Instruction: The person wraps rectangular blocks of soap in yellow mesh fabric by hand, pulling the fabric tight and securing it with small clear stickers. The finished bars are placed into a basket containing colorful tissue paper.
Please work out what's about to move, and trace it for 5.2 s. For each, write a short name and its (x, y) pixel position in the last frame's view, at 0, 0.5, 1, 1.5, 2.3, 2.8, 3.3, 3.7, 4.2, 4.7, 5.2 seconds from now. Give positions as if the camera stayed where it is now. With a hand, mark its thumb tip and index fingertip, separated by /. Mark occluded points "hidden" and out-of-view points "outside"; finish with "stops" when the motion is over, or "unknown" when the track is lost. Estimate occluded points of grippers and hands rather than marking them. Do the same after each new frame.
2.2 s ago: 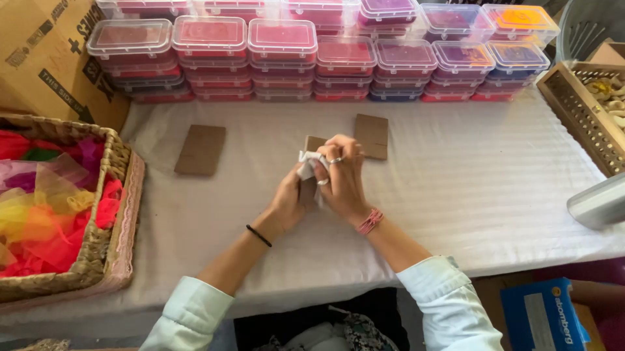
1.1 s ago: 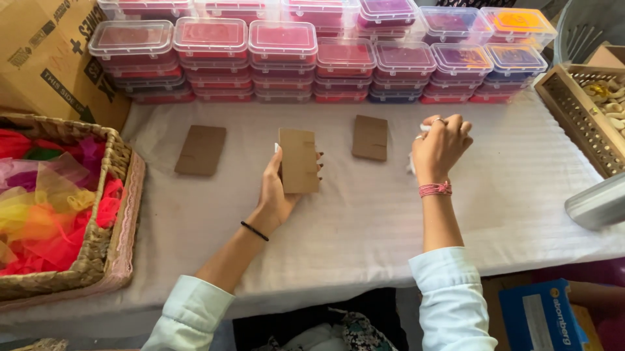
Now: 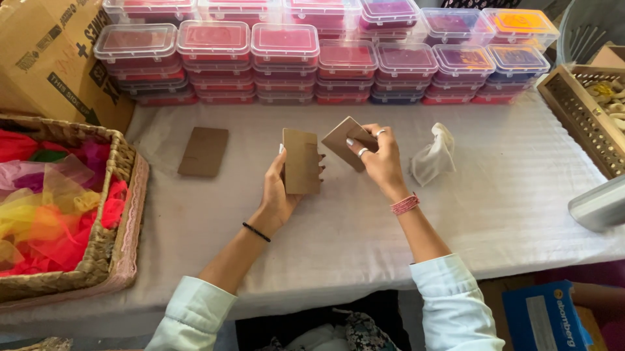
brown rectangular soap block: (301, 161) (301, 175) (280, 158) (288, 155) (308, 154) (313, 157) (311, 157) (314, 159) (314, 161) (317, 162) (321, 169)
brown rectangular soap block: (350, 143) (310, 155) (292, 153) (296, 153) (315, 153) (321, 156) (319, 156) (323, 158) (321, 160) (322, 161) (326, 168)
white wiping cloth: (433, 156) (433, 156) (433, 156) (433, 156) (433, 156) (433, 156) (433, 156) (433, 156) (433, 156) (421, 161) (337, 143)
left hand: (282, 150)/(310, 146) (279, 148)/(306, 144) (265, 145)/(291, 136) (291, 152)/(293, 138) (319, 180)/(308, 136) (324, 180)/(321, 147) (322, 180)/(318, 147) (326, 191)/(314, 138) (325, 188)/(314, 144) (330, 188)/(314, 140) (332, 192)/(320, 149)
right hand: (352, 141)/(360, 131) (331, 163)/(337, 155) (303, 191)/(307, 161) (308, 188)/(309, 156) (313, 192)/(313, 147) (314, 197)/(309, 158) (314, 197)/(308, 153) (317, 198)/(309, 153) (323, 199)/(316, 153) (416, 148)/(436, 125) (354, 141)/(359, 114)

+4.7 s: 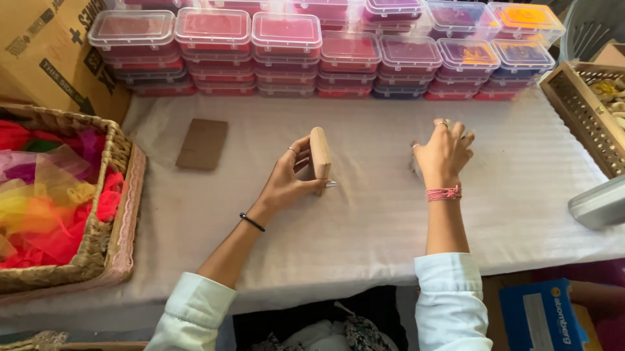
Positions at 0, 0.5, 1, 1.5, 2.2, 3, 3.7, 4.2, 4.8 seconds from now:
brown rectangular soap block: (317, 157) (321, 164) (313, 163) (303, 154) (322, 147) (329, 176) (277, 136) (296, 148) (301, 143)
brown rectangular soap block: (324, 156) (328, 163) (320, 163) (308, 151) (321, 138) (335, 174) (284, 132) (304, 146) (308, 141)
white wiping cloth: (422, 158) (339, 138) (323, 153) (315, 141) (356, 144) (336, 140) (310, 155) (384, 142) (394, 152)
left hand: (330, 184)/(314, 135) (332, 188)/(321, 144) (326, 189)/(316, 138) (311, 157)/(317, 150) (260, 131)/(314, 149) (321, 163)/(344, 173) (266, 134)/(293, 134) (304, 152)/(307, 144) (312, 162)/(309, 140)
right hand: (417, 145)/(437, 122) (356, 137)/(361, 110) (321, 162)/(320, 144) (330, 159)/(317, 133) (360, 135)/(356, 114) (343, 146)/(338, 129) (324, 171)/(303, 162) (364, 159)/(377, 129) (316, 177)/(316, 144)

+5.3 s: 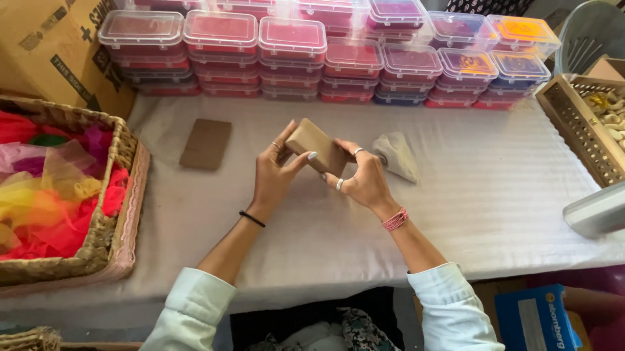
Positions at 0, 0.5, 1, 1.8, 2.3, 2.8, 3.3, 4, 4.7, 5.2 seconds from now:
brown rectangular soap block: (316, 151) (321, 165) (321, 165) (318, 165) (318, 165) (329, 168) stops
brown rectangular soap block: (320, 145) (323, 159) (323, 160) (320, 160) (320, 160) (330, 162) stops
yellow mesh fabric: (46, 190) (46, 190) (46, 190) (46, 190) (46, 190) (46, 190) (46, 190) (15, 181) outside (79, 173)
left hand: (311, 154)/(293, 122) (311, 168)/(295, 149) (312, 168)/(294, 151) (309, 170)/(292, 148) (308, 170)/(291, 147) (256, 123)/(239, 93) (45, 157)/outside outside outside outside
right hand: (325, 178)/(337, 140) (331, 186)/(337, 149) (330, 185)/(337, 146) (328, 185)/(335, 145) (326, 186)/(334, 145) (328, 187)/(334, 146) (329, 186)/(337, 146) (329, 185)/(338, 144) (330, 186)/(338, 145) (275, 208)/(277, 151)

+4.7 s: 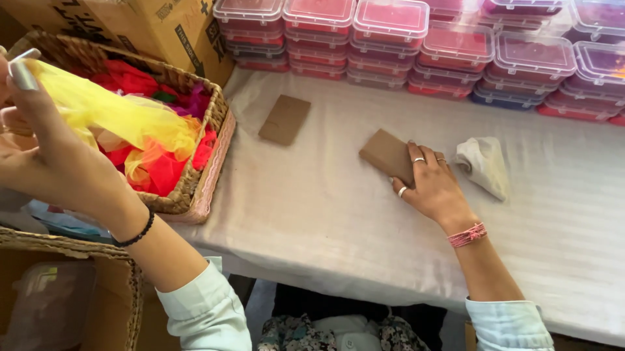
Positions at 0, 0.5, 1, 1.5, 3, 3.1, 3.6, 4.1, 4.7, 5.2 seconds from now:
yellow mesh fabric: (117, 115) (175, 129) (219, 108) (276, 95) (386, 134) (387, 135) (388, 129) (387, 128) (389, 123) (394, 108)
thin orange fabric strip: hidden hidden hidden (143, 170) (285, 160) (282, 165) (129, 125) (149, 121) (173, 117) (173, 117)
left hand: (25, 77)/(9, 58) (128, 82)/(106, 63) (157, 140)/(113, 110) (211, 151)/(194, 140) (278, 161)/(275, 160) (270, 161)/(274, 155) (181, 134)/(177, 125) (191, 125)/(179, 136) (431, 200)/(439, 168) (419, 120)/(429, 115)
right hand: (395, 183)/(414, 142) (333, 193)/(346, 138) (230, 131)/(211, 117) (336, 84)/(314, 82) (507, 115)/(493, 95) (502, 115)/(489, 99) (492, 114)/(480, 91) (487, 108)/(476, 98) (477, 109)/(471, 97) (476, 107)/(476, 101)

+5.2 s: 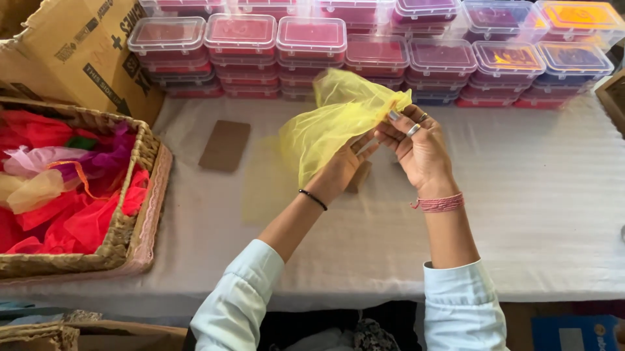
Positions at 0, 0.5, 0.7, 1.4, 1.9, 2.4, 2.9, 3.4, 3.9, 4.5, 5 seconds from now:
yellow mesh fabric: (327, 122) (327, 124) (331, 123) (335, 128) (356, 124) (345, 137) (342, 143) (328, 144) (320, 146) stops
narrow yellow mesh strip: hidden hidden (366, 144) (359, 140) (332, 147) (286, 117) (257, 119) (231, 121) (208, 122) (212, 119) (119, 146)
left hand: (353, 129)/(362, 122) (321, 127)/(334, 117) (336, 153)/(345, 146) (320, 149)/(329, 153) (306, 144)/(300, 149) (240, 113)/(238, 121) (231, 120)/(225, 119) (244, 141)/(215, 117) (199, 125)/(189, 116) (205, 124)/(205, 119) (94, 177)/(86, 161)
right hand: (395, 114)/(395, 107) (382, 122)/(377, 116) (402, 112)/(400, 109) (421, 109)/(421, 107) (435, 109)/(437, 108) (431, 107)/(429, 108) (418, 114)/(413, 106) (385, 133)/(382, 128) (362, 148)/(359, 143) stops

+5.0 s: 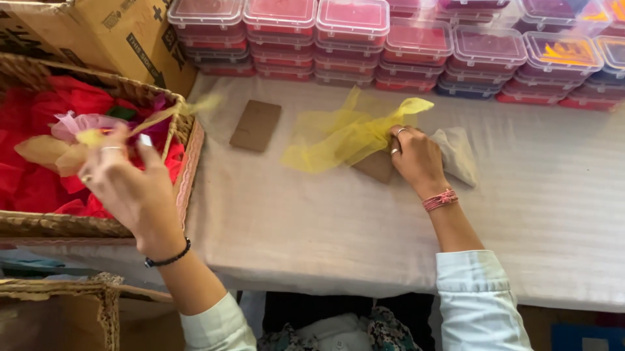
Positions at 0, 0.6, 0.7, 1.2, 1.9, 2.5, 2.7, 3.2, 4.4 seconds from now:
yellow mesh fabric: (349, 135) (346, 135) (346, 134) (346, 133) (385, 123) (383, 116) (377, 114) (381, 63) (356, 122)
narrow yellow mesh strip: (161, 117) (177, 105) (178, 101) (179, 78) (173, 123) stops
left hand: (136, 146)/(129, 129) (172, 135)/(158, 132) (167, 141)/(153, 143) (179, 102)/(173, 85) (370, 153)/(363, 108) (314, 109)/(308, 103) (299, 99)/(293, 101) (272, 64)/(278, 52) (388, 162)/(378, 142)
right hand: (396, 141)/(391, 133) (395, 142)/(389, 135) (396, 143)/(390, 135) (396, 142)/(390, 134) (419, 115)/(413, 114) (477, 98)/(457, 104) (466, 99)/(456, 108) (497, 92)/(481, 81) (452, 101)/(424, 97)

